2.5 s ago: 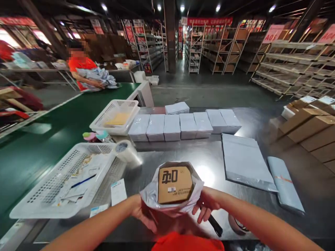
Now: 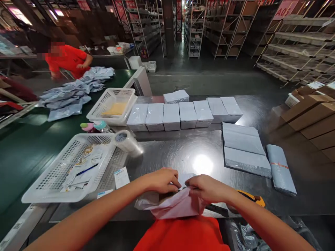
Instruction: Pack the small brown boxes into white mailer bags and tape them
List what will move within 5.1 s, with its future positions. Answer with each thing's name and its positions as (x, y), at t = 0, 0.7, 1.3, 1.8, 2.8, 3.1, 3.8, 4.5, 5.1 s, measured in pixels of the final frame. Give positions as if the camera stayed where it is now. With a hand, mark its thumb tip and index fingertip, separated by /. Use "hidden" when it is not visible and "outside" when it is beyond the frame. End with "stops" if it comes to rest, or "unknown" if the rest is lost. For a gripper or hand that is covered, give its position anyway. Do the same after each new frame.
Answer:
white mailer bag: (174, 200) (175, 197) (177, 195) (180, 195) (167, 196) (166, 198) (168, 198) (172, 200) (176, 195)
left hand: (177, 192)/(179, 192) (152, 199)/(158, 195) (151, 182)/(154, 186) (150, 185)/(154, 184) (147, 184)/(146, 188) (147, 182)/(143, 188) (149, 185)/(147, 186) (150, 186)/(149, 190) (144, 185)/(142, 193)
right hand: (190, 191)/(190, 195) (191, 178)/(194, 186) (204, 191)/(204, 190) (206, 180)/(209, 185) (148, 177)/(147, 182) (144, 189)/(144, 187) (143, 187)/(144, 186) (146, 189)/(146, 188) unknown

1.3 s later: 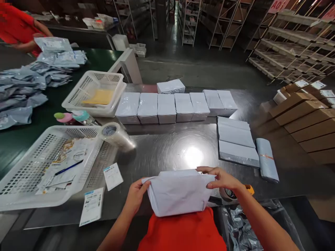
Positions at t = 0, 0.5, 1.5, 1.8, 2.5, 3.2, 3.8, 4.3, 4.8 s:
white mailer bag: (179, 192) (181, 191) (169, 194) (169, 197) (170, 196) (174, 198) (178, 191) (173, 194) (176, 192)
left hand: (150, 180)/(152, 183) (149, 182)/(152, 181) (146, 182)/(144, 186) (146, 181)/(141, 186) (148, 183)/(145, 184) (149, 184)/(147, 188) (142, 184)/(140, 191) (141, 187)/(135, 191) (139, 185)/(137, 190)
right hand: (207, 188)/(206, 186) (206, 175)/(209, 179) (146, 175)/(146, 180) (143, 188)/(143, 186) (142, 187)/(142, 185) (145, 188)/(145, 187) unknown

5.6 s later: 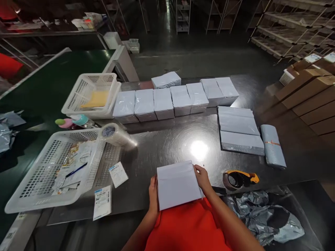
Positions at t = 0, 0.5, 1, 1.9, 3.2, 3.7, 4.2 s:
white mailer bag: (178, 185) (176, 184) (170, 159) (169, 164) (171, 161) (175, 162) (169, 157)
yellow tape dispenser: (239, 179) (239, 179) (240, 179) (242, 180) hidden (199, 156) (199, 157)
left hand: (161, 178)/(162, 178) (154, 178)/(152, 169) (177, 153)/(175, 138) (174, 139)/(171, 134) (173, 138)/(168, 135) (178, 144)/(176, 138) (178, 181)/(178, 176)
right hand: (191, 165)/(193, 174) (198, 171)/(201, 167) unknown

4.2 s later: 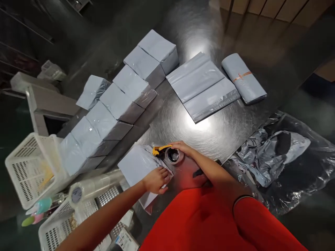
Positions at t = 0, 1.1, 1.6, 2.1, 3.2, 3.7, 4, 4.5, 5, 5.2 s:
white mailer bag: (144, 173) (146, 173) (144, 179) (142, 176) (146, 175) (149, 179) (133, 196) (100, 234) (112, 225) (117, 221)
yellow tape dispenser: (169, 153) (174, 169) (163, 160) (166, 147) hidden (199, 158) (157, 177) (106, 199) (153, 195) (155, 198)
left hand: (167, 187)/(166, 181) (137, 145)/(138, 149) (166, 213)/(173, 210) (166, 169)/(167, 165) (140, 148)/(141, 146) (137, 152)/(137, 153) unknown
right hand: (170, 149)/(167, 147) (186, 172)/(180, 165) (167, 155)/(164, 153) (164, 143)/(163, 142) unknown

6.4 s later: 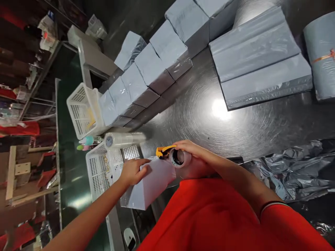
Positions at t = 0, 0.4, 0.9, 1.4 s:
white mailer bag: (148, 183) (155, 184) (154, 180) (162, 161)
yellow tape dispenser: (175, 155) (191, 175) (194, 173) (184, 135)
left hand: (147, 165)/(150, 162) (138, 163)/(143, 167) (164, 211)/(173, 194) (161, 148)/(159, 140)
right hand: (175, 149)/(171, 150) (197, 170)/(189, 163) (198, 168)/(191, 165) (188, 128)/(183, 128)

